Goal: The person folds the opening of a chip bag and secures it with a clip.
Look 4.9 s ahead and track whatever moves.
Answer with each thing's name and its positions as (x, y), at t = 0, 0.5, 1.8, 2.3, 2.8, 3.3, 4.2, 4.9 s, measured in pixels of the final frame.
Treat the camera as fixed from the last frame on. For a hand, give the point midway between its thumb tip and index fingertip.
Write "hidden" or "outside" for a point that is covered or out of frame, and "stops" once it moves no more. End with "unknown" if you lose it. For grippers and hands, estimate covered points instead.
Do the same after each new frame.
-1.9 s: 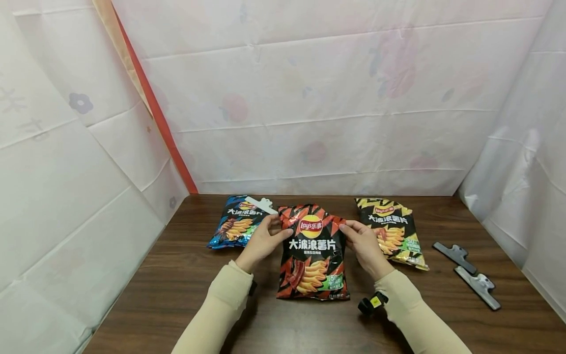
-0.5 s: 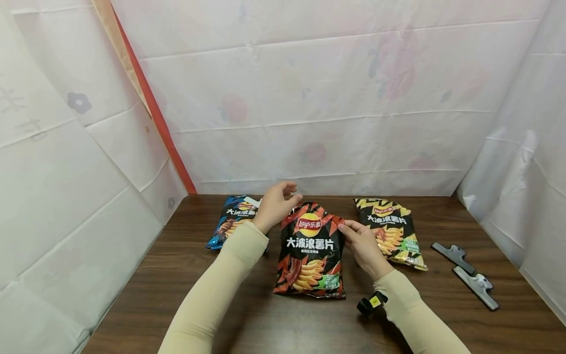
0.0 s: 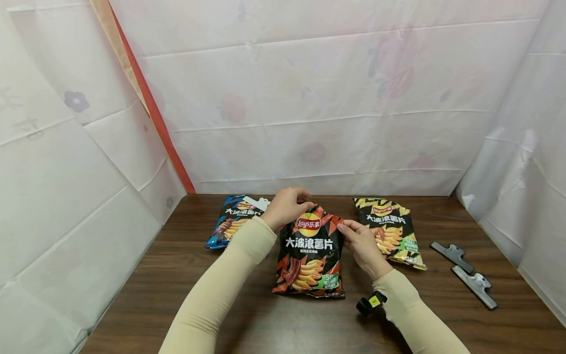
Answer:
left hand: (306, 200) (304, 206) (304, 205) (302, 205) (301, 206) (299, 207) (298, 211) (304, 215)

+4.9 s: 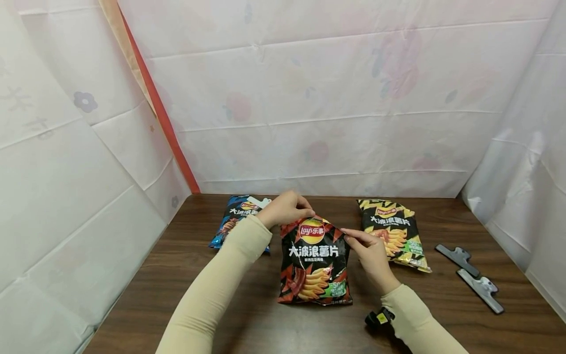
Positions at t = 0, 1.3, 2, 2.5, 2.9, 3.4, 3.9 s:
right hand: (338, 233) (328, 226) (327, 231) stops

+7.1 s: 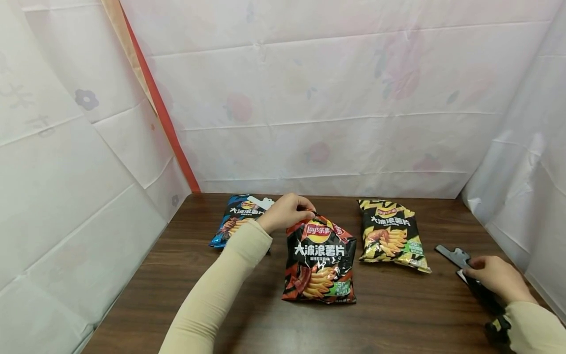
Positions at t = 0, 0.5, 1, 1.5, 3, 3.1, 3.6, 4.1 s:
black bag clip: (481, 291) (481, 291) (481, 292) (480, 292) (473, 292) (473, 292) (467, 281) (452, 261)
right hand: (462, 269) (462, 270) (460, 274) (459, 274) (465, 282) (464, 282) (461, 268) (446, 250)

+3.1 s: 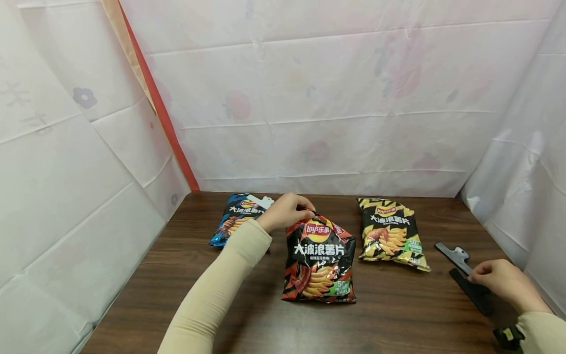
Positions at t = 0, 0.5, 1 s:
black bag clip: (472, 290) (466, 280) (451, 259)
right hand: (463, 280) (460, 266) (445, 249)

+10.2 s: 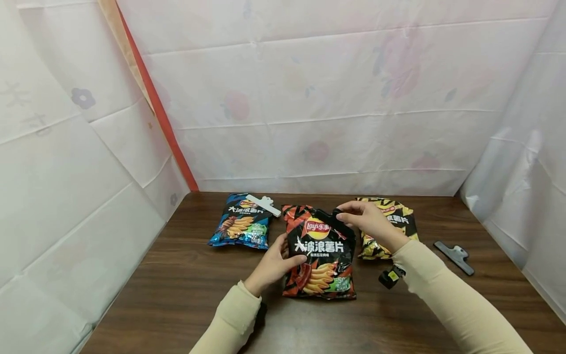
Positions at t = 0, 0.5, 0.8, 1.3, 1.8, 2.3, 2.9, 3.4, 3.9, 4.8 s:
red and black chip bag: (319, 253) (319, 253) (318, 253) (317, 253) (317, 252) (317, 252) (319, 247) (320, 240) (318, 232) (315, 225)
black bag clip: (334, 222) (334, 222) (333, 223) (334, 222) (334, 222) (334, 222) (334, 217) (333, 211) (328, 205) (325, 200)
left hand: (292, 243) (293, 244) (292, 244) (292, 242) (291, 242) (292, 243) (290, 242) (291, 242) (289, 237) (288, 229)
right hand: (329, 213) (331, 213) (336, 214) (342, 232) (334, 254) (332, 255) (333, 250) (331, 242) (330, 233) (325, 224)

